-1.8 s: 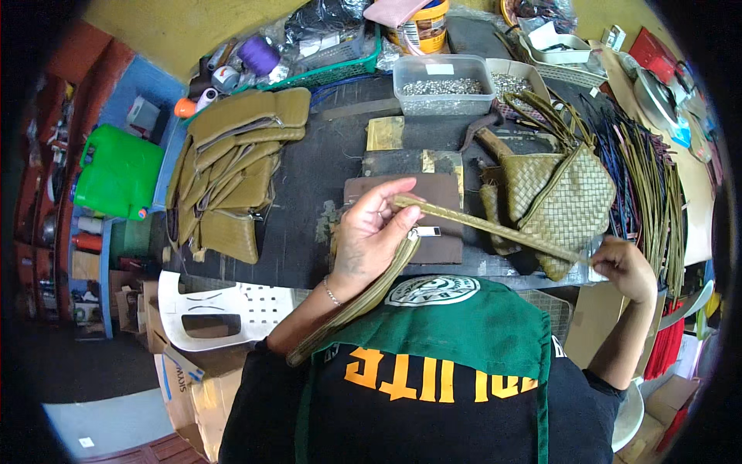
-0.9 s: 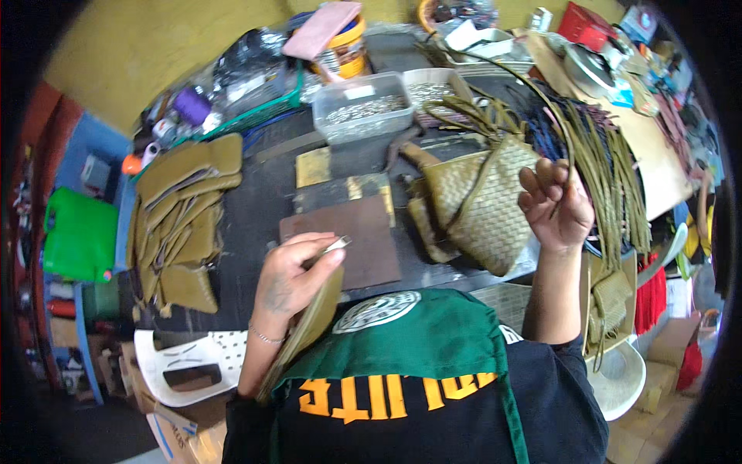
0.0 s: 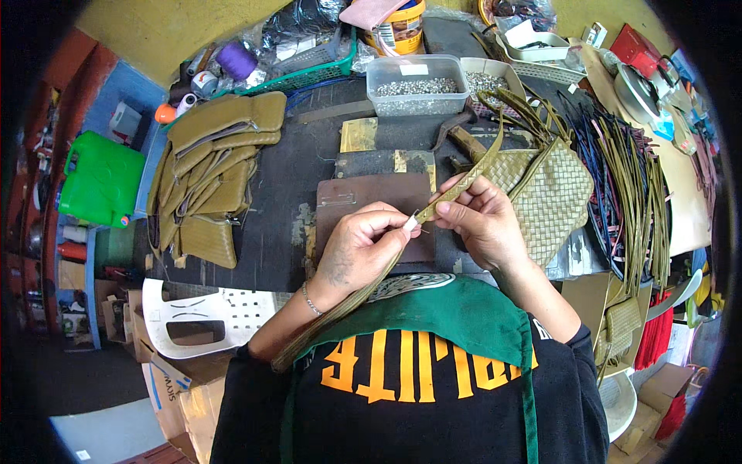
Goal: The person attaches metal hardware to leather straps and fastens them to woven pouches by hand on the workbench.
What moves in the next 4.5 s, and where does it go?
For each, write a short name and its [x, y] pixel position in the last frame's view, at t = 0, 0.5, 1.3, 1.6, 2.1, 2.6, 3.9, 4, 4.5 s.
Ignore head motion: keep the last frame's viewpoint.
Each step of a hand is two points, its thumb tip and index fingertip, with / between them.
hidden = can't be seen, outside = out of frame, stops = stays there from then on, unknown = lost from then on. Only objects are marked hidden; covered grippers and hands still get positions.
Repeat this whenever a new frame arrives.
olive woven pouch: [336, 311] [335, 312] [303, 326] [308, 309] [305, 310] [300, 304] [299, 318] [310, 329] [308, 339]
olive leather strap: [481, 166] [478, 163] [351, 157] [366, 138] [365, 143] [371, 136] [395, 149] [392, 144] [414, 151]
left hand: [407, 230]/[414, 229] [412, 228]/[416, 228] [331, 229]/[335, 230] [344, 213]/[349, 213] [346, 206]/[349, 206] [350, 193]/[352, 195] [371, 225]/[366, 224] [377, 223]/[373, 227] [394, 224]/[386, 230]
right hand: [446, 203]/[444, 184] [439, 207]/[439, 186] [489, 89]/[492, 87] [488, 100]/[491, 98] [504, 65]/[506, 66] [383, 196]/[373, 186] [389, 216]/[393, 189] [396, 216]/[390, 188] [416, 181]/[411, 137]

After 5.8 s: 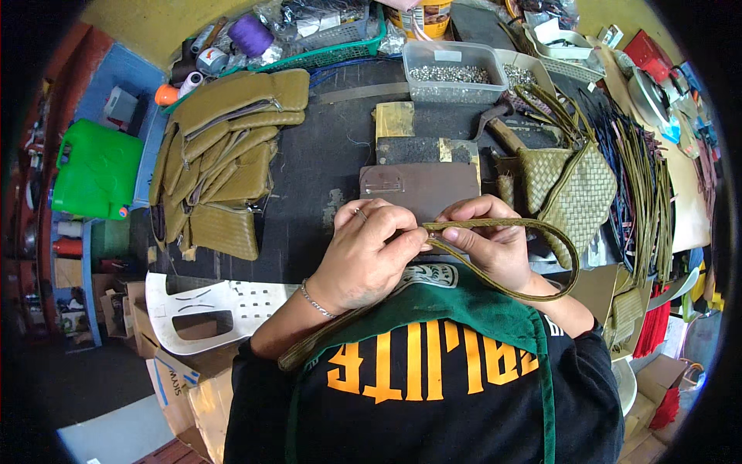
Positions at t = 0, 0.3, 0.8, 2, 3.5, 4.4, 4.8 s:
olive woven pouch: [319, 336] [318, 342] [319, 342] hidden [325, 330] [333, 350] [333, 349]
olive leather strap: [573, 258] [569, 271] [582, 253] [573, 260] [581, 223] [587, 280] [586, 277]
small silver rivet: [431, 235] hidden hidden hidden hidden hidden [472, 268]
left hand: [416, 248]/[420, 240] [417, 250]/[418, 242] [428, 246]/[430, 220] [438, 259]/[434, 248] [447, 257]/[447, 237] [455, 284]/[460, 268] [454, 286]/[458, 271]
right hand: [451, 234]/[453, 215] [453, 243]/[453, 234] [447, 251]/[456, 221] [468, 260]/[464, 241] [479, 93]/[471, 85] [477, 262]/[468, 255] [476, 271]/[467, 263]

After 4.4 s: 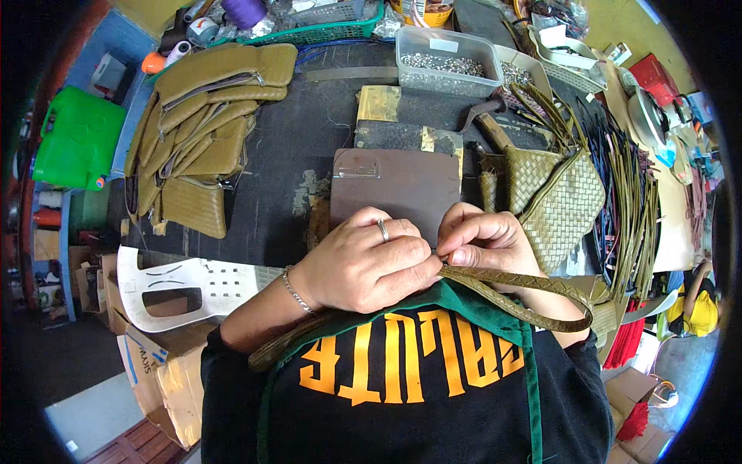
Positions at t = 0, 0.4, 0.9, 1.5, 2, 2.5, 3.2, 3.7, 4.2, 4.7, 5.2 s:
olive woven pouch: [290, 341] [290, 340] [291, 341] [300, 333] [304, 326] [309, 318] [309, 322] [587, 252] [546, 203] [586, 212] [586, 212]
olive leather strap: [568, 292] [567, 289] [573, 283] [512, 127] [516, 122] [508, 165] [487, 152] hidden [553, 118] [571, 120] [571, 120]
olive woven pouch: [209, 68] [209, 68] [209, 68] [209, 68] [209, 68] [209, 68] [209, 68] [209, 68] [209, 68] [181, 73] [423, 67]
small silver rivet: hidden [444, 266] hidden hidden hidden [426, 219] hidden hidden hidden hidden hidden
left hand: [425, 281]/[431, 265] [423, 283]/[429, 268] [421, 279]/[424, 263] [433, 270]/[414, 170] [434, 247]/[429, 192] [422, 226]/[418, 247] [415, 221]/[415, 213] [357, 119]/[407, 149] [262, 108]/[259, 105] [236, 45]/[239, 32] [434, 121]/[437, 32]
right hand: [450, 260]/[441, 252] [448, 270]/[439, 260] [449, 276]/[437, 261] [420, 228]/[416, 222] [424, 228]/[421, 218] [449, 216]/[435, 189] [421, 228]/[406, 205] [682, 208]/[663, 195] [569, 142]/[577, 146] [595, 172]/[601, 161] [443, 109]/[436, 64]

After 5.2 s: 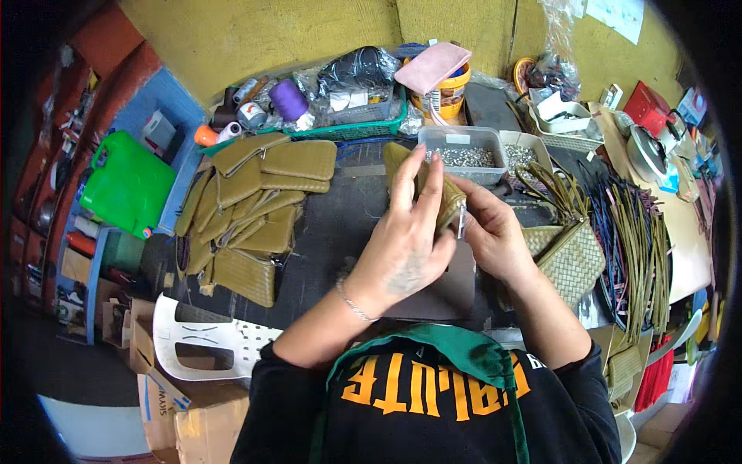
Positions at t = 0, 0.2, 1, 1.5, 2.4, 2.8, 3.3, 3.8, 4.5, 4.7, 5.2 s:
olive woven pouch: [431, 191] [439, 239] [408, 222] [388, 308] [420, 302] [424, 291] [427, 288] [430, 302] hidden hidden hidden
olive leather strap: hidden hidden hidden hidden hidden hidden [646, 286] [590, 248] [520, 229] [528, 218] [562, 235]
left hand: [444, 223]/[441, 160] [439, 233]/[443, 192] [371, 209]/[375, 185] [411, 257]/[418, 219] [452, 253]/[458, 260] [434, 247]/[443, 264] [435, 249]/[447, 265] [453, 270]/[462, 276] [473, 297]/[468, 303] [472, 293]/[467, 299] [461, 309]/[463, 312]
right hand: [450, 212]/[445, 177] [454, 218]/[447, 197] [463, 211]/[468, 224] [442, 237]/[445, 240] [568, 198]/[559, 195] [617, 286]/[622, 284] [637, 290]/[640, 294] [618, 226]/[608, 215] [544, 198]/[521, 182] [552, 192]/[531, 177] [608, 186]/[596, 174]

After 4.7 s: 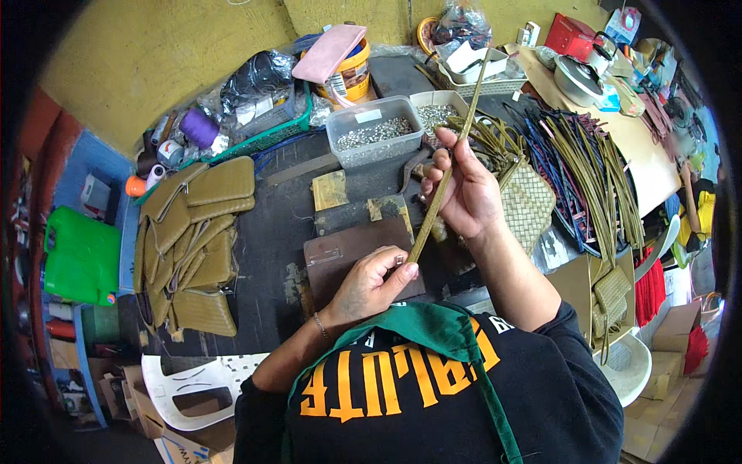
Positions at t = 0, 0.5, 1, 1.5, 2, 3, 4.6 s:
olive woven pouch: hidden hidden [377, 272] [378, 273] [378, 273] [381, 270] [389, 301]
olive leather strap: [450, 174] [494, 181] [506, 191] [518, 203] [509, 191] [513, 184] [464, 167]
left hand: [412, 267]/[410, 275] [407, 287]/[411, 288] [412, 296]/[417, 295] [413, 294]/[417, 299] [414, 300]/[412, 303] [405, 288]/[415, 296] [401, 274]/[410, 272]
right hand: [470, 139]/[442, 131] [534, 117]/[519, 108] [542, 137]/[526, 125] [557, 141]/[549, 144] [556, 132]/[546, 122] [576, 120]/[556, 107] [449, 199]/[454, 193]

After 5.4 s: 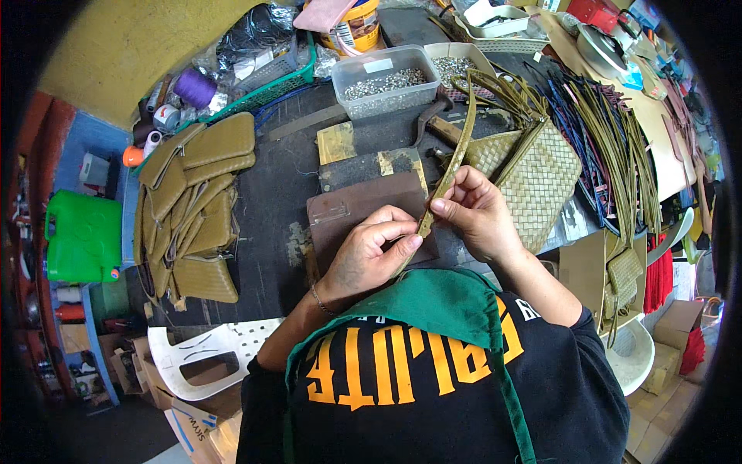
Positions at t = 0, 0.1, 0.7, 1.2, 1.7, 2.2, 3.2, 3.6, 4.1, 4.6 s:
olive woven pouch: [400, 267] [397, 266] [386, 264] [375, 262] hidden hidden hidden hidden hidden hidden
olive leather strap: [459, 153] [461, 152] [468, 136] [404, 157] [403, 149] [403, 155] [397, 151] [420, 158] [451, 163] [485, 199]
left hand: [418, 241]/[423, 231] [420, 241]/[424, 232] [422, 238]/[419, 235] [390, 228]/[401, 222] [387, 223]/[397, 216] [390, 228]/[397, 221] [386, 215]/[391, 210] [405, 229]/[402, 223] [410, 240]/[407, 231] [434, 311]/[432, 300]
right hand: [437, 202]/[445, 188] [435, 201]/[444, 188] [434, 205]/[444, 192] [459, 52]/[462, 50] [455, 83]/[461, 80] [447, 81]/[459, 78] [448, 53]/[446, 53] [417, 224]/[415, 218] [422, 225]/[427, 213] [462, 123]/[464, 106]

